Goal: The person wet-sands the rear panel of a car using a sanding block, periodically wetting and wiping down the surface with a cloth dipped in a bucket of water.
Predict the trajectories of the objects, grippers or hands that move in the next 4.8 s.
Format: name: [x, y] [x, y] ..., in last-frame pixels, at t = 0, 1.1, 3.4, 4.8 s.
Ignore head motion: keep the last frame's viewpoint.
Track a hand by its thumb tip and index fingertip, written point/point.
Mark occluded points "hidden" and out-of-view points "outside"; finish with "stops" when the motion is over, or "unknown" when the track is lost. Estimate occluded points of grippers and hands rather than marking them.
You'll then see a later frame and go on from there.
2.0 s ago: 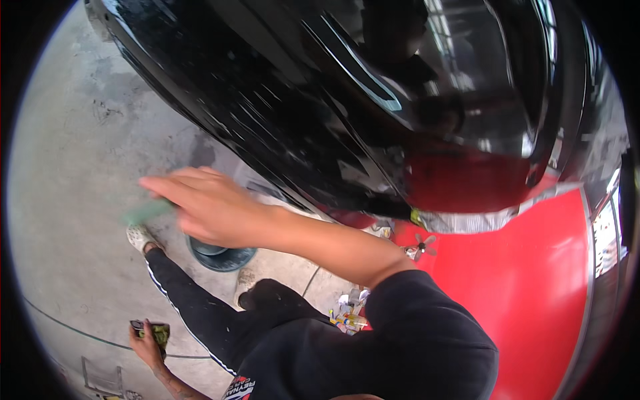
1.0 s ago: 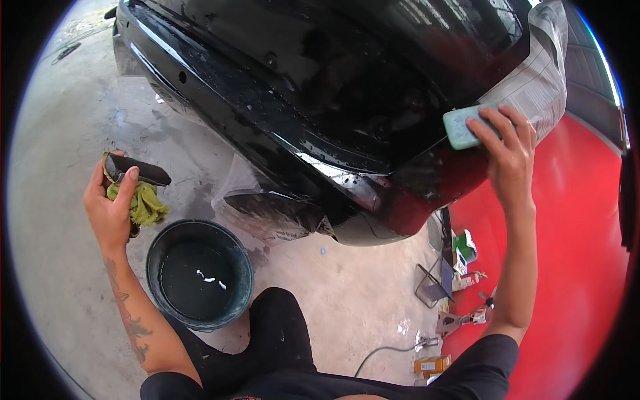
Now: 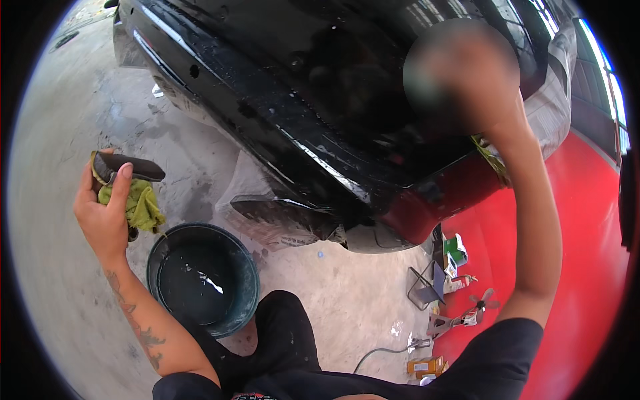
pale green rectangular pad: [424, 82] [258, 52] [303, 111] [303, 111]
yellow-green cloth: [141, 206] [143, 218] hidden [95, 390]
left hand: [123, 163]/[111, 151] [134, 171]/[119, 157] unknown
right hand: [458, 74]/[427, 56] [289, 63]/[280, 36] [119, 338]/[90, 310] [186, 329]/[152, 331]

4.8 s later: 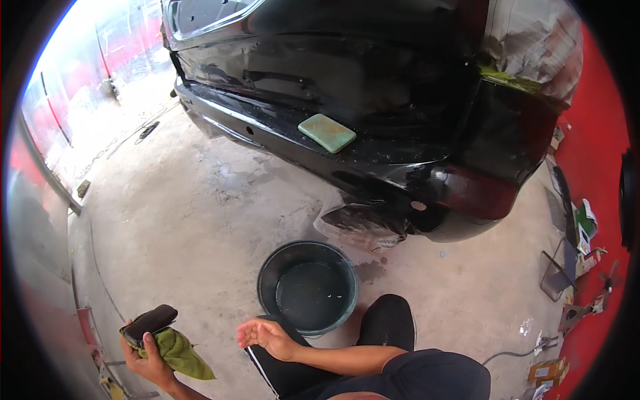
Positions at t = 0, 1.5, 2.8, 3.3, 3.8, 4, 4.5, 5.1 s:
yellow-green cloth: [180, 355] hidden [86, 341] [80, 353] [45, 295] [43, 270] [73, 151] [124, 85]
black sanding block: [150, 324] [343, 313] [329, 262] [299, 256] [237, 182] [260, 227] [174, 256] [160, 121]
left hand: [142, 330]/[128, 318] [315, 318]/[311, 310] [75, 331]/[80, 327] [67, 342]/[74, 342] [35, 281]/[42, 286] [35, 257]/[41, 260] [74, 139]/[78, 145] [127, 83]/[134, 81]
right hand: [266, 318]/[241, 319] [342, 298]/[345, 293] [304, 246]/[314, 243] [286, 233]/[299, 229] [231, 165]/[245, 164] [250, 217]/[265, 221] [185, 237]/[203, 240] [164, 114]/[174, 116]

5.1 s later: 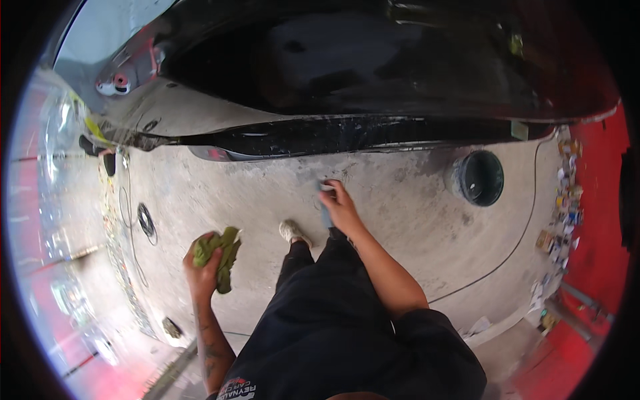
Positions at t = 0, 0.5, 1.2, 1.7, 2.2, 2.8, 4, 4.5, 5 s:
yellow-green cloth: [219, 254] [224, 212] [371, 194] [496, 158] [342, 109] [428, 159] [396, 150] [381, 145] [331, 173]
black sanding block: [326, 203] [255, 195] [404, 221] [404, 232] [408, 245] [398, 239] [398, 235] [404, 202] [416, 162]
left hand: [218, 247]/[211, 232] [237, 205]/[239, 171] [361, 199]/[392, 173] [486, 145]/[510, 142] [339, 135]/[366, 126] [411, 156]/[435, 118] [377, 143]/[424, 105] [367, 135]/[410, 103] [319, 169]/[350, 124]
right hand: [320, 193]/[325, 181] [248, 203]/[253, 181] [406, 208]/[415, 202] [407, 220]/[415, 215] [410, 233]/[418, 229] [404, 227]/[414, 221] [402, 225]/[411, 216] [399, 198]/[412, 188] [404, 163]/[426, 151]

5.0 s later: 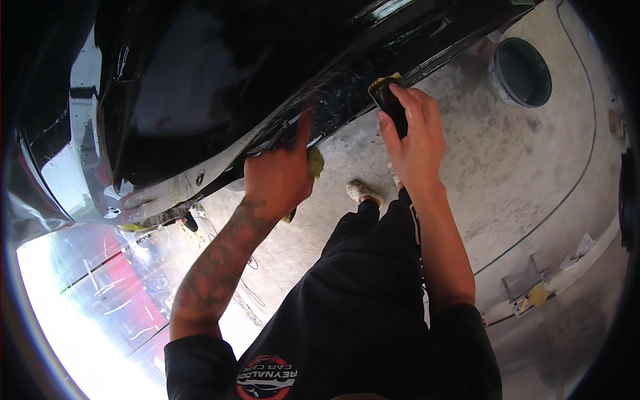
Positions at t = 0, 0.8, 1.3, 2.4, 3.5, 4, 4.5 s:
yellow-green cloth: [314, 164] [273, 282] [276, 281] [284, 285] stops
black sanding block: [390, 103] [358, 41] [367, 40] [357, 31] [363, 26] [363, 26] [365, 39]
left hand: [303, 165]/[302, 109] [275, 272]/[265, 269] [274, 268]/[268, 266] [279, 272]/[277, 274] [285, 272]/[285, 270] stops
right hand: [380, 112]/[391, 85] [354, 54]/[354, 25] [355, 48]/[364, 19] [350, 42]/[355, 19] [352, 41]/[356, 17] [355, 36]/[358, 13] [362, 48]/[362, 25]

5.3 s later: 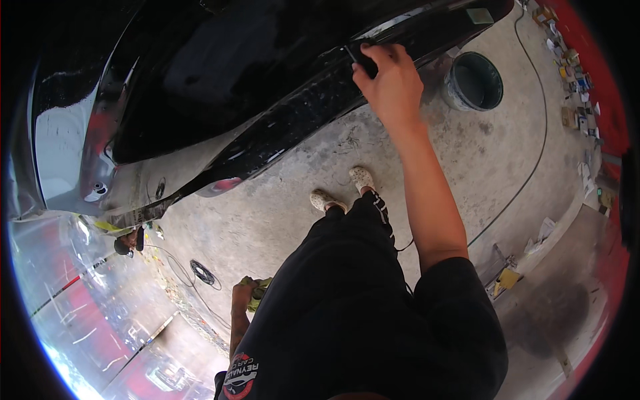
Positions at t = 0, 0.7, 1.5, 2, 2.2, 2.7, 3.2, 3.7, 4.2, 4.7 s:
yellow-green cloth: [258, 292] [253, 284] [262, 260] [393, 39] [358, 39] [363, 145] [368, 142] [378, 142] [352, 67] [351, 66]
black sanding block: [363, 58] [372, 55] [351, 69] [384, 161] [407, 153] [375, 134] [376, 133] [389, 128] [443, 107] [450, 91]
left hand: [257, 284]/[257, 282] [250, 271]/[247, 270] [260, 248]/[252, 236] [373, 61]/[403, 24] [372, 64]/[388, 38] [369, 135]/[356, 124] [372, 129]/[363, 118] [384, 126]/[377, 111] [350, 67]/[319, 37] [340, 63]/[344, 27]
right hand: [361, 60]/[369, 43] [358, 63]/[374, 43] [336, 80]/[347, 63] [381, 164]/[381, 147] [400, 147]/[398, 135] [372, 128]/[370, 120] [376, 130]/[369, 120] [389, 125]/[386, 115] [443, 103]/[446, 94] [448, 89]/[453, 78]

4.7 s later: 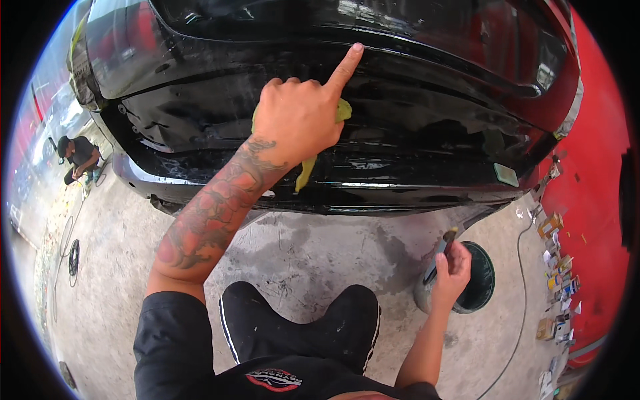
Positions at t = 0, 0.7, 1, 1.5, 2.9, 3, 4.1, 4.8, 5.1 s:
yellow-green cloth: [335, 115] [282, 166] [283, 166] [281, 167] [283, 167] [283, 167] hidden [281, 167] hidden
black sanding block: [439, 256] [394, 54] [375, 41] [384, 44] [371, 32] [363, 23] [393, 62] [358, 47] [349, 47]
left hand: [326, 113]/[354, 43] [279, 167]/[281, 145] stops
right hand: [439, 252]/[450, 239] [407, 69]/[390, 45] [394, 55]/[374, 35] [395, 53]/[379, 35] [383, 45]/[366, 22] [379, 44]/[364, 20] [401, 73]/[379, 55] [378, 64]/[349, 46] [369, 66]/[343, 51]

